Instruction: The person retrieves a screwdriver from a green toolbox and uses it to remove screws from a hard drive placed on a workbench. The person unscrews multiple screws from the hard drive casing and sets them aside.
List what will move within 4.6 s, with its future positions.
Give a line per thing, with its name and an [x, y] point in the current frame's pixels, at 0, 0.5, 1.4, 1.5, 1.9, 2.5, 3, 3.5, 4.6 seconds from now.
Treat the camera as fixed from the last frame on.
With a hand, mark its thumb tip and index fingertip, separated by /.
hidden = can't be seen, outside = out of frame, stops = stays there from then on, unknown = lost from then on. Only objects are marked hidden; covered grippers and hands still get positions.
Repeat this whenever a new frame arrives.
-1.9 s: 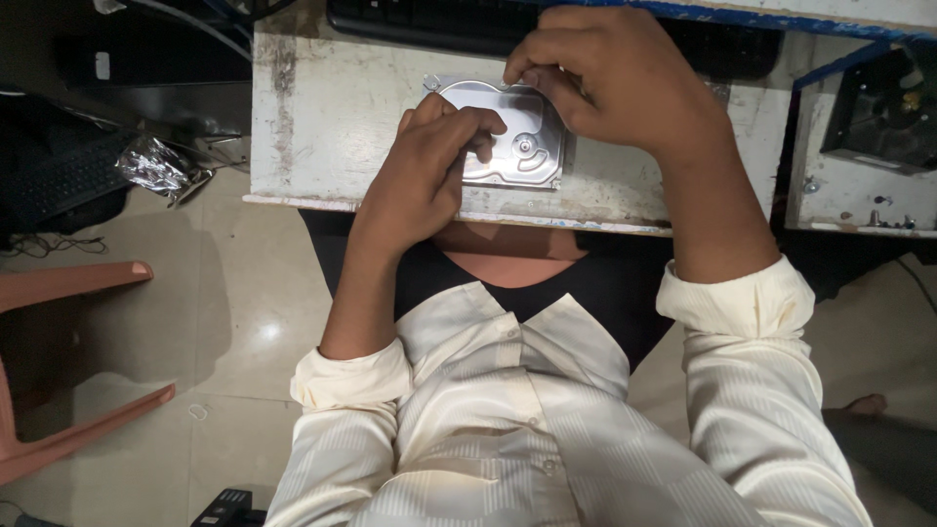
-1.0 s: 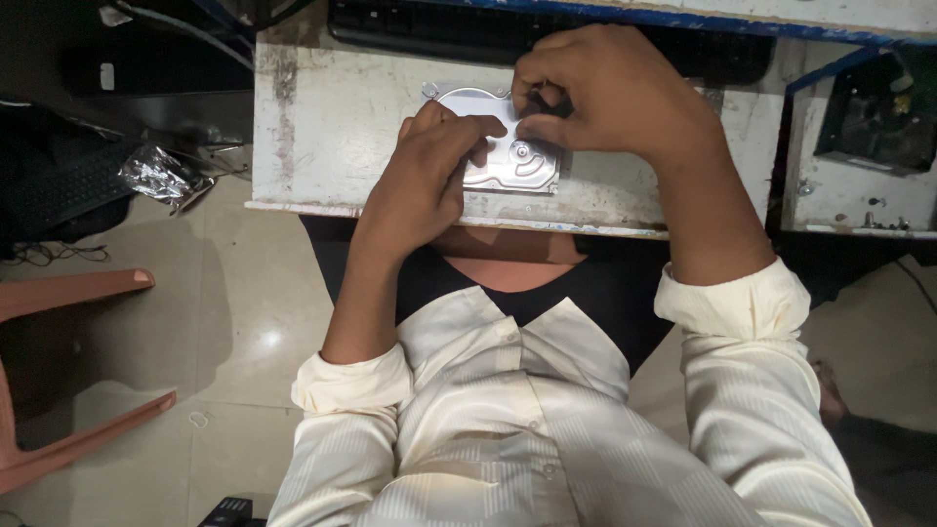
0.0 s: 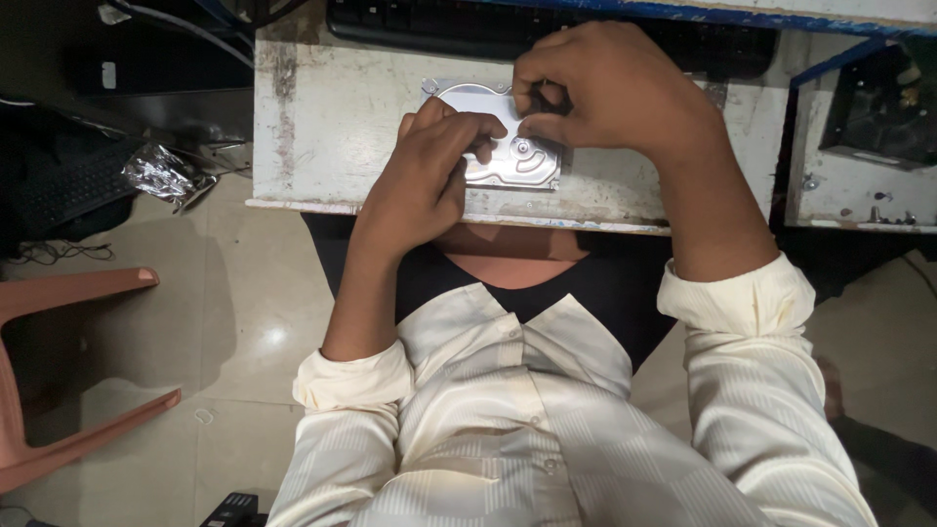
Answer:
left hand: [452, 175]/[496, 133] [451, 177]/[497, 133] [455, 172]/[497, 124] [455, 172]/[497, 123] [456, 171]/[500, 130] [455, 174]/[501, 135] [454, 174]/[500, 131] [450, 171]/[496, 131] [473, 183]/[503, 159]
right hand: [532, 136]/[533, 104] [531, 135]/[534, 108] [523, 114]/[522, 91] [523, 117]/[522, 90] [524, 121]/[522, 88] stops

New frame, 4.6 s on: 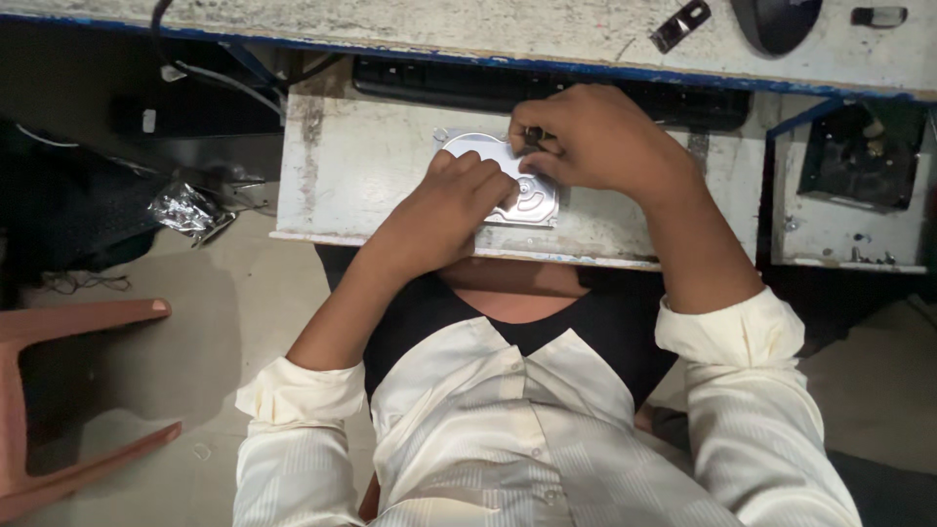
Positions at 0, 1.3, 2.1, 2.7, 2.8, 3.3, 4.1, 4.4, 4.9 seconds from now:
left hand: [478, 221]/[505, 200] [493, 211]/[514, 183] [469, 225]/[515, 174] [480, 207]/[520, 158] [481, 207]/[519, 159] [483, 208]/[521, 156] [478, 216]/[486, 204] [478, 205]/[485, 198] [479, 207]/[479, 203]

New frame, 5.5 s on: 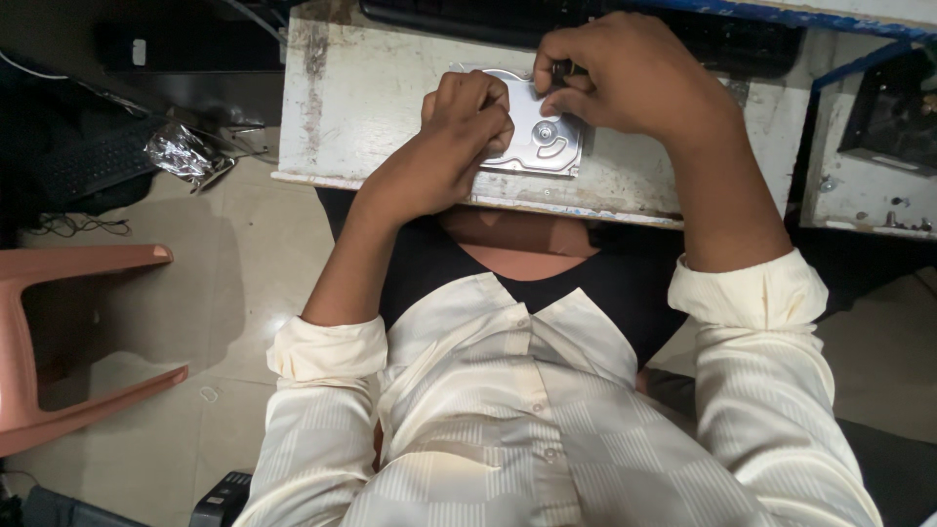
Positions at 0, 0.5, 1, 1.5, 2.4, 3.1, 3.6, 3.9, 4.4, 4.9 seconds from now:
black and yellow screwdriver: [565, 69] [569, 66] [571, 66] [549, 91] [550, 95] [547, 98] [548, 100] [548, 101] [549, 101] [559, 72]
left hand: [491, 149]/[495, 143] [488, 153]/[493, 150] [470, 143]/[494, 120] [490, 168]/[496, 158] [507, 158]/[503, 156] [498, 167]/[494, 160] [495, 159]/[493, 156] [496, 160]/[493, 154] [483, 129]/[476, 133] [479, 116]/[487, 64]
right hand: [543, 111]/[546, 84] [548, 108]/[549, 78] [548, 112]/[550, 78] [535, 147]/[535, 109] [531, 152]/[536, 116] [529, 156]/[536, 121] [530, 156]/[538, 122] [532, 156]/[539, 125] [531, 159]/[539, 126] [515, 99]/[528, 61]

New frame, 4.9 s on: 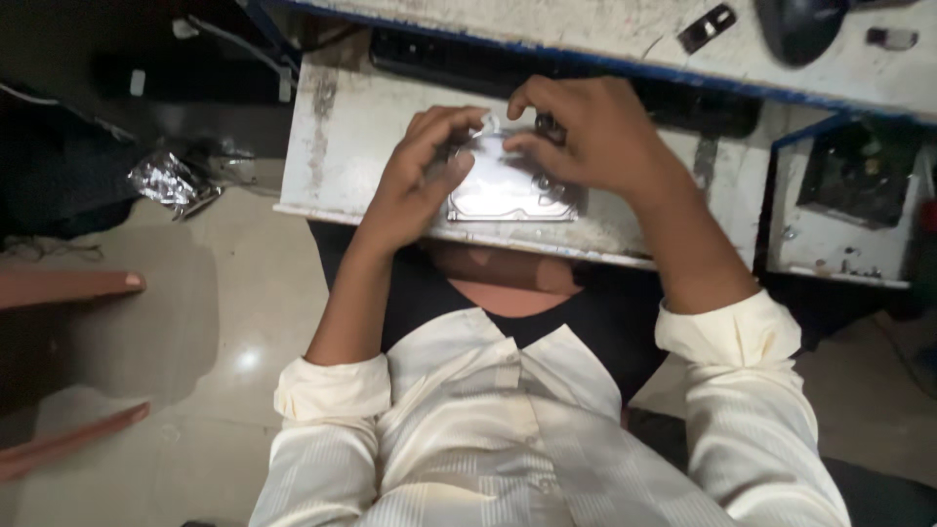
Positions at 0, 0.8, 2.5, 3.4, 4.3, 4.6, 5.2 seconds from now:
black and yellow screwdriver: [549, 126] [574, 118] [694, 45] [598, 73] [596, 82] [578, 83] [568, 74]
small translucent sticker: [490, 123] [515, 114] hidden hidden hidden hidden hidden
left hand: [474, 162]/[483, 116] [493, 186]/[490, 101] [503, 190]/[490, 138] [488, 170]/[479, 132] [479, 161]/[472, 132] [483, 162]/[474, 133] [501, 194]/[484, 131]
right hand: [509, 148]/[521, 115] [536, 96]/[530, 94] [662, 54]/[681, 27] [572, 94]/[584, 77] [582, 83]/[591, 68] [558, 79]/[582, 66] [541, 68]/[568, 39]

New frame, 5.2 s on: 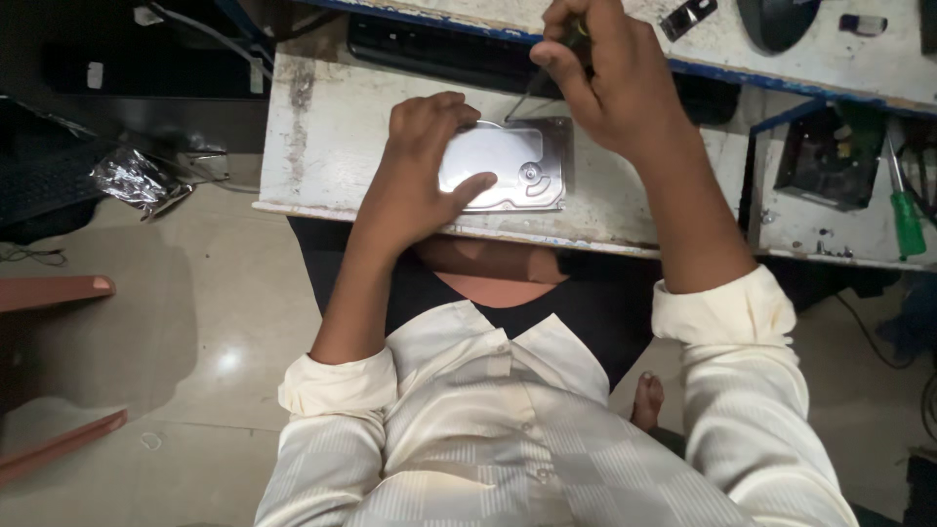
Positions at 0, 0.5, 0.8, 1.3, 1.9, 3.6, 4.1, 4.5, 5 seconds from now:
silver hard drive: [499, 165] [512, 160] [514, 169] [515, 172] [517, 168] [504, 165] [505, 174] [534, 175] [534, 175]
black and yellow screwdriver: [558, 62] [535, 37] [528, 72] [524, 70] [513, 61] hidden hidden [515, 65] [522, 58]
left hand: [491, 183]/[473, 120] [489, 188]/[478, 128] [488, 187]/[481, 131] [490, 184]/[480, 117] [486, 116]/[505, 91] [508, 249]/[499, 196] [499, 247]/[495, 195] [468, 154]/[458, 102] [507, 86]/[513, 78]
right hand: [531, 55]/[557, 26] [511, 47]/outside [548, 34]/[520, 29] [518, 53]/[504, 46] [476, 81]/[505, 32] unknown

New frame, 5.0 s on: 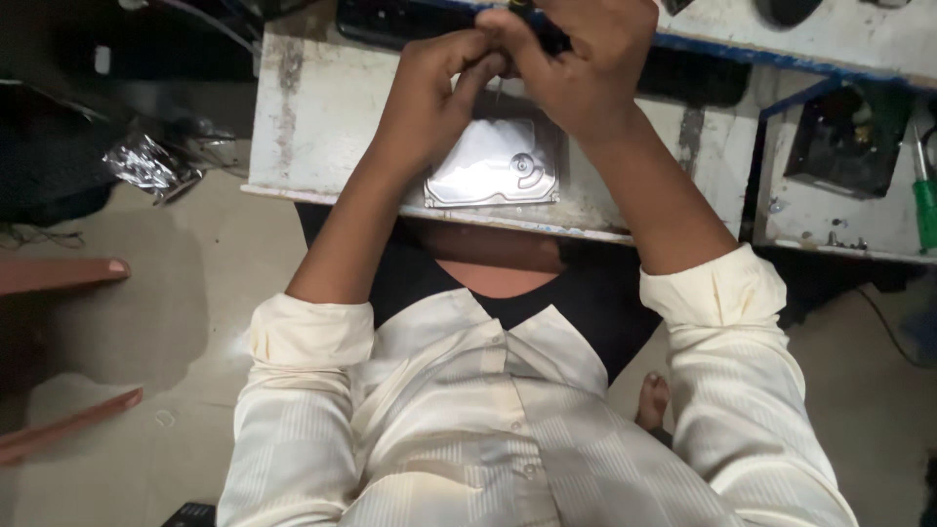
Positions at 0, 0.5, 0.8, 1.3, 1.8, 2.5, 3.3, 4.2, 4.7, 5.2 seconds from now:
black and yellow screwdriver: [508, 32] [514, 21] [510, 19] [512, 17] [513, 9] [525, 20] [520, 13] [513, 1] [502, 28] [498, 22]
left hand: [496, 63]/[502, 56] [517, 48]/[509, 35] [520, 49]/[535, 25] [516, 32]/[534, 6] [514, 44]/[525, 22] [523, 53]/[522, 23] [519, 64]/[517, 22] [520, 57]/[525, 23] [516, 60]/[512, 25] [517, 53]/[519, 21]
right hand: [478, 16]/outside outside [492, 3]/outside outside [513, 8]/outside [497, 19]/outside [494, 18]/outside [496, 18]/outside [485, 38]/outside [497, 12]/outside

